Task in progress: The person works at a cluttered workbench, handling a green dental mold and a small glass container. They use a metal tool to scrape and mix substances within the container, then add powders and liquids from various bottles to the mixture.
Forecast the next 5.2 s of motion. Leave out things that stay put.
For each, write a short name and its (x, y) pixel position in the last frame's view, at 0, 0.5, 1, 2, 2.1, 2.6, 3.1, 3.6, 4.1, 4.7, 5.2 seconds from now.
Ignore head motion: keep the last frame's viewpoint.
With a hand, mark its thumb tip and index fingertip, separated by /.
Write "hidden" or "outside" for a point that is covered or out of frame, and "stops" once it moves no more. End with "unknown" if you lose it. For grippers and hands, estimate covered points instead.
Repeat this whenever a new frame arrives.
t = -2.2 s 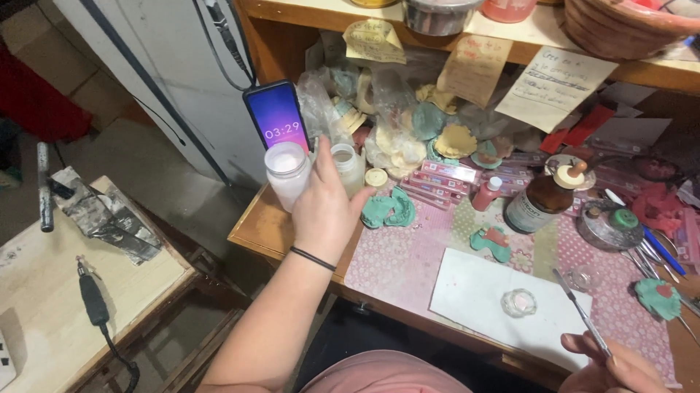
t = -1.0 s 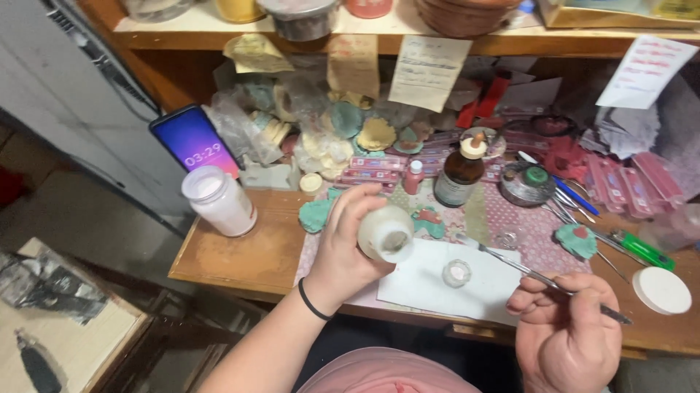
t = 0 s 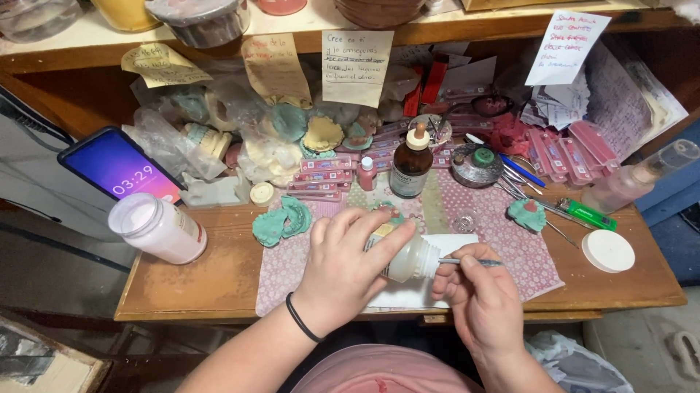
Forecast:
translucent plastic powder bottle: (402, 252) (376, 243) (376, 240) (389, 248) (391, 247) (379, 237) (378, 238) (388, 247) (386, 244) (379, 239) (383, 244)
metal spatula: (457, 261) (487, 266) (490, 272) (444, 257) (448, 256) (500, 260) (473, 286) (449, 253) (464, 251) (490, 271) (464, 259)
left hand: (376, 279)/(408, 226) (372, 257)/(377, 212) (359, 255)/(380, 217) (363, 248)/(392, 225) (363, 257)/(389, 224) (360, 248)/(376, 212) (358, 253)/(376, 215) (366, 259)/(387, 225) (364, 259)/(383, 222) (359, 254)/(377, 217) (360, 259)/(382, 221)
right hand: (465, 258)/(459, 259) (520, 269)/(510, 266) (516, 275)/(509, 274) (457, 252)/(451, 253) (465, 252)/(459, 252) (532, 260)/(523, 259) (514, 302)/(504, 294) (463, 249)/(455, 248) (486, 248)/(480, 247) (517, 274)/(506, 274) (486, 259)/(475, 255)

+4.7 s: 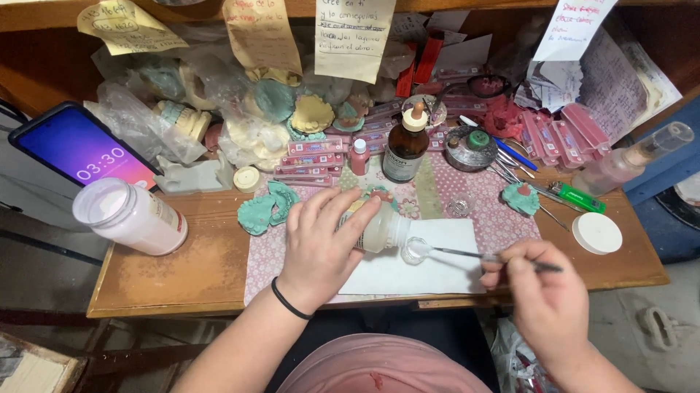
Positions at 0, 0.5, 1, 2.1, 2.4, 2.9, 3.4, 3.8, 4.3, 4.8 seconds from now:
translucent plastic powder bottle: (375, 226) (379, 231) (381, 233) (378, 229) (383, 235) (373, 226) (371, 225) (365, 232) (205, 187) (195, 182)
metal spatula: (487, 258) (462, 246) (451, 238) (487, 259) (441, 243) (493, 245) (501, 285) (437, 265) (486, 225) (474, 246)
left hand: (353, 242)/(373, 204) (354, 247)/(379, 208) (357, 248)/(380, 210) (354, 246)/(378, 206) (353, 249)/(383, 212) (348, 240)/(369, 202) (358, 238)/(369, 200) (364, 253)/(357, 201) (237, 197)/(166, 163) (236, 191)/(150, 160)
right hand: (515, 260)/(504, 260) (484, 245)/(473, 241) (476, 234)/(465, 234) (513, 263)/(501, 257) (457, 236)/(448, 237) (523, 241)/(513, 242) (532, 304)/(518, 295) (483, 286)/(464, 282) (509, 250)/(504, 249) (512, 254)/(499, 248)

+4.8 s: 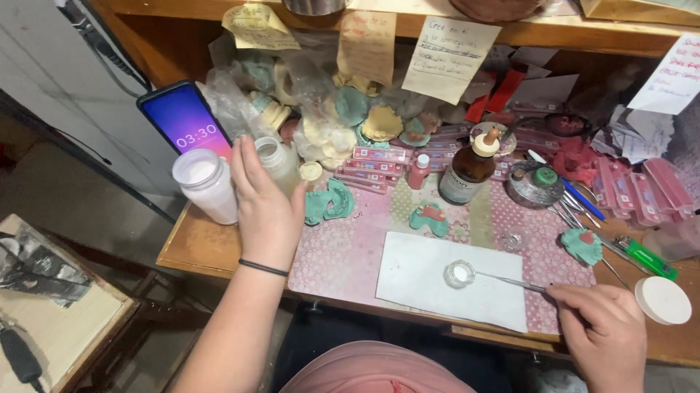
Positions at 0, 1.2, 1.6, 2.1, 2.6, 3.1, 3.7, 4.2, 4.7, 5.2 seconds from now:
metal spatula: (523, 284) (539, 283) (575, 288) (575, 288) (575, 288) (575, 288) (575, 288) (575, 288) (575, 288) hidden
small pink dropper bottle: (418, 174) (418, 176) (474, 245) (485, 246) (485, 242) (485, 243) (485, 242) (487, 242) (516, 246) (498, 266)
small white dropper bottle cap: (422, 160) (422, 166) (461, 235) (469, 239) (466, 225) (462, 228) (464, 226) (460, 222) hidden hidden
left hand: (304, 181)/(245, 140) (428, 182)/(415, 174) (471, 261)/(474, 237) (475, 251)/(477, 229) (483, 242)/(456, 217) (473, 255)/(479, 213) (472, 241)/(466, 218) (468, 234)/(458, 217) (429, 269)/(425, 249) (459, 290)/(467, 263)
right hand: (564, 301)/(551, 292) (578, 290)/(574, 287) (471, 264)/(470, 218) (470, 258)/(478, 227) (471, 251)/(489, 230) (472, 251)/(490, 231) (472, 251)/(490, 231) (474, 250)/(494, 231) (501, 257)/(530, 240) (503, 271)/(505, 255)

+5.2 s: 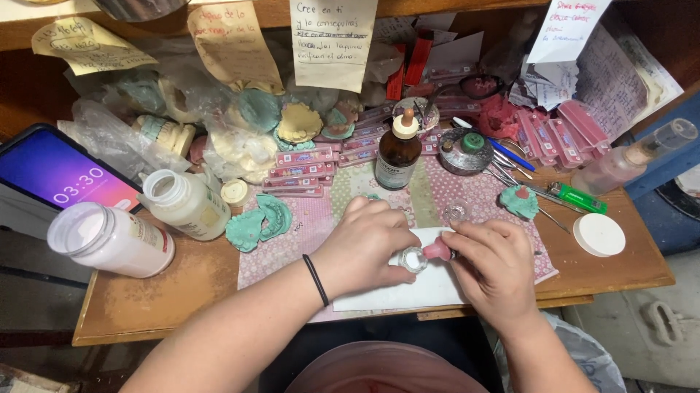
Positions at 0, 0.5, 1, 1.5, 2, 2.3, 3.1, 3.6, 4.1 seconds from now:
small pink dropper bottle: (442, 250) (428, 251) (424, 255) stops
right hand: (448, 252)/(446, 236) (442, 245)/(436, 238) (439, 247)/(432, 240) (437, 247)/(434, 242) (434, 249)/(432, 244) (434, 248)/(434, 242) (440, 251)/(432, 243) stops

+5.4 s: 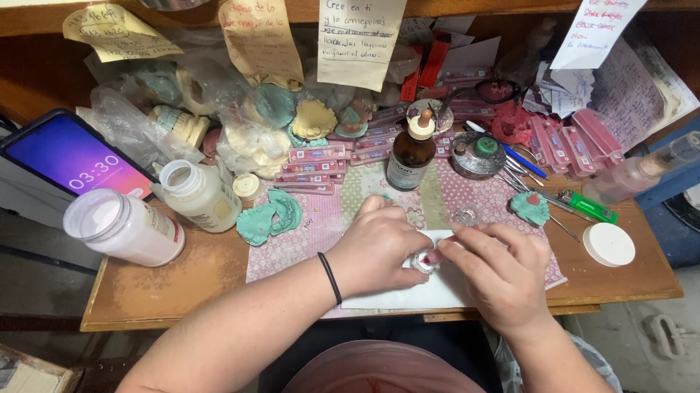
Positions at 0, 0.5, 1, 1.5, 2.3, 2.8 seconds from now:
small pink dropper bottle: (435, 257) (470, 253) (440, 257) (437, 258) (466, 251) (476, 258)
left hand: (426, 273)/(419, 260) (424, 272)/(414, 259) (426, 272)/(414, 262) (425, 274)/(413, 261) (422, 278)/(410, 262) (385, 270)/(380, 260)
right hand: (453, 247)/(447, 240) (470, 263)/(477, 242) (453, 258)/(449, 245) (454, 259)/(448, 245) (461, 265)/(472, 239) (471, 275)/(478, 237)

